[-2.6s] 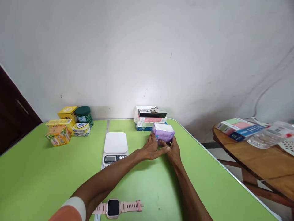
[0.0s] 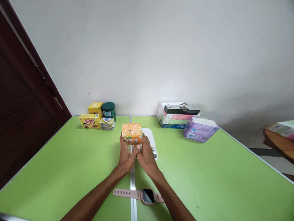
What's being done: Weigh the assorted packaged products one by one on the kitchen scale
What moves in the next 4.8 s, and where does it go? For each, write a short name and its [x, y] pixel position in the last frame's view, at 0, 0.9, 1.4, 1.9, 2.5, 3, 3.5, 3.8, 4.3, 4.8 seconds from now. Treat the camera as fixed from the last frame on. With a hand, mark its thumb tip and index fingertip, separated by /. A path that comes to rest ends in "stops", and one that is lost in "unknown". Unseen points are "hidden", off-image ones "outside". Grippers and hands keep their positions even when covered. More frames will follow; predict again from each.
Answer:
orange tissue pack: [132, 133] [144, 130] [144, 130] [155, 127] [180, 128] stops
white and yellow soap pack: [107, 123] [107, 123] [107, 123] [107, 123] [107, 123] [107, 123] [107, 123] [107, 123] [108, 122] [104, 140]
left hand: [137, 144]/[124, 131] [125, 135]/[124, 130] [128, 136]/[124, 130] unknown

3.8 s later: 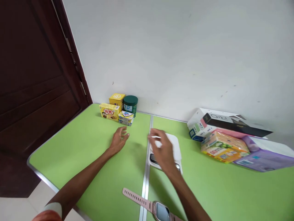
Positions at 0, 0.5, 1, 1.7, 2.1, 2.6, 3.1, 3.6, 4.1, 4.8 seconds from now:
white and yellow soap pack: [126, 118] [126, 116] [120, 134] [118, 140] [134, 139] [169, 138] [166, 140] [166, 140] [166, 136] [273, 187]
left hand: [130, 133]/[127, 127] [125, 124]/[119, 117] [118, 143]/[115, 127] [115, 151]/[115, 139] [131, 150]/[130, 137] [164, 146]/[158, 136] [141, 132]/[141, 133] [149, 141]/[143, 133] [161, 145]/[157, 135] [256, 198]/[245, 177]
right hand: [150, 135]/[150, 131] [127, 114]/[131, 116] [122, 134]/[125, 131] [119, 156]/[124, 133] [138, 154]/[139, 134] [172, 149]/[173, 134] [198, 152]/[189, 151] [187, 154]/[185, 150] [170, 150]/[175, 141] outside/[283, 192]

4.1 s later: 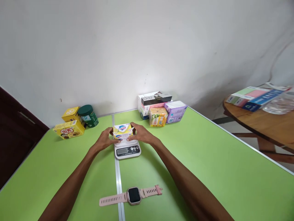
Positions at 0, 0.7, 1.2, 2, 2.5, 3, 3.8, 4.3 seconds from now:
white and yellow soap pack: [123, 131] [185, 131] [182, 124] stops
long yellow snack box: [68, 130] [68, 130] [68, 130] [68, 130] [71, 132] [77, 143] [124, 132] [124, 132]
left hand: [120, 140]/[117, 133] [180, 142]/[173, 132] [180, 135]/[173, 122] [73, 143]/[59, 142] [73, 141]/[65, 136] [79, 154]/[68, 148] [113, 147]/[106, 137] [109, 146]/[105, 139]
right hand: [127, 140]/[129, 131] [190, 140]/[186, 131] [188, 130]/[192, 124] [84, 154]/[86, 142] [78, 144]/[84, 128] [85, 161]/[95, 136] [139, 142]/[141, 130] [143, 144]/[141, 136]

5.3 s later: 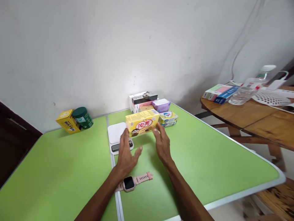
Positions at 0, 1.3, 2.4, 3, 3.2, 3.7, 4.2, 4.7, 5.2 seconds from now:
long yellow snack box: [142, 123] [155, 123] stops
dark green jar: [82, 118] [82, 118] [82, 126] [91, 132] [110, 123] [116, 124] [115, 125] [115, 125] [115, 122]
left hand: [139, 147]/[127, 130] [99, 136]/[91, 129] [89, 131]/[80, 131] [102, 140]/[91, 137] [119, 132]/[109, 128] [123, 134]/[110, 127] [97, 138]/[96, 136] [107, 137]/[98, 131] [123, 129]/[111, 119]
right hand: [154, 129]/[154, 121] [116, 132]/[116, 126] [89, 126]/[87, 129] [100, 135]/[99, 133] [119, 126]/[117, 126] [125, 126]/[123, 125] [135, 130]/[130, 129] [128, 130]/[129, 124] [114, 134]/[121, 119]

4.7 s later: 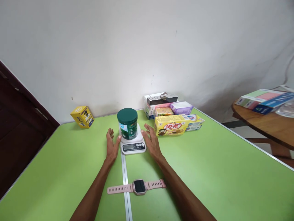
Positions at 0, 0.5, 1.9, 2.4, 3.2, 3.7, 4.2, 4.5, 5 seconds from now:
dark green jar: [128, 123] [128, 121] [209, 131] stops
yellow cube box: [83, 117] [83, 117] [83, 117] [83, 117] [83, 120] [80, 147] [113, 125] [129, 121] [129, 123]
left hand: [119, 134]/[111, 128] [137, 129]/[125, 118] [142, 144]/[139, 133] [91, 137]/[85, 134] [92, 128]/[82, 127] [90, 157]/[78, 154] [118, 142]/[111, 129] [130, 137]/[124, 123] [125, 140]/[117, 126]
right hand: [141, 131]/[143, 125] [127, 133]/[135, 119] unknown

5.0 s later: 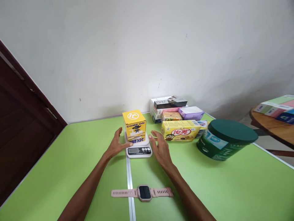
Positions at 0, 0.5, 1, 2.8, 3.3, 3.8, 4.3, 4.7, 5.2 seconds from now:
dark green jar: [225, 140] [225, 140] [225, 140] [225, 140] [225, 140] [225, 143] [190, 178] [135, 127] [134, 125]
yellow cube box: [135, 126] [135, 126] [135, 126] [188, 140] [185, 138] stops
left hand: [131, 143]/[122, 129] [114, 140]/[116, 137] [131, 142]/[118, 128] unknown
right hand: [149, 136]/[149, 132] [155, 141]/[153, 138] [151, 140]/[152, 132] [193, 160]/[193, 150] [267, 157]/[245, 150] [269, 158]/[229, 146] [211, 192]/[190, 168] [149, 128]/[139, 128] [145, 124]/[138, 125]

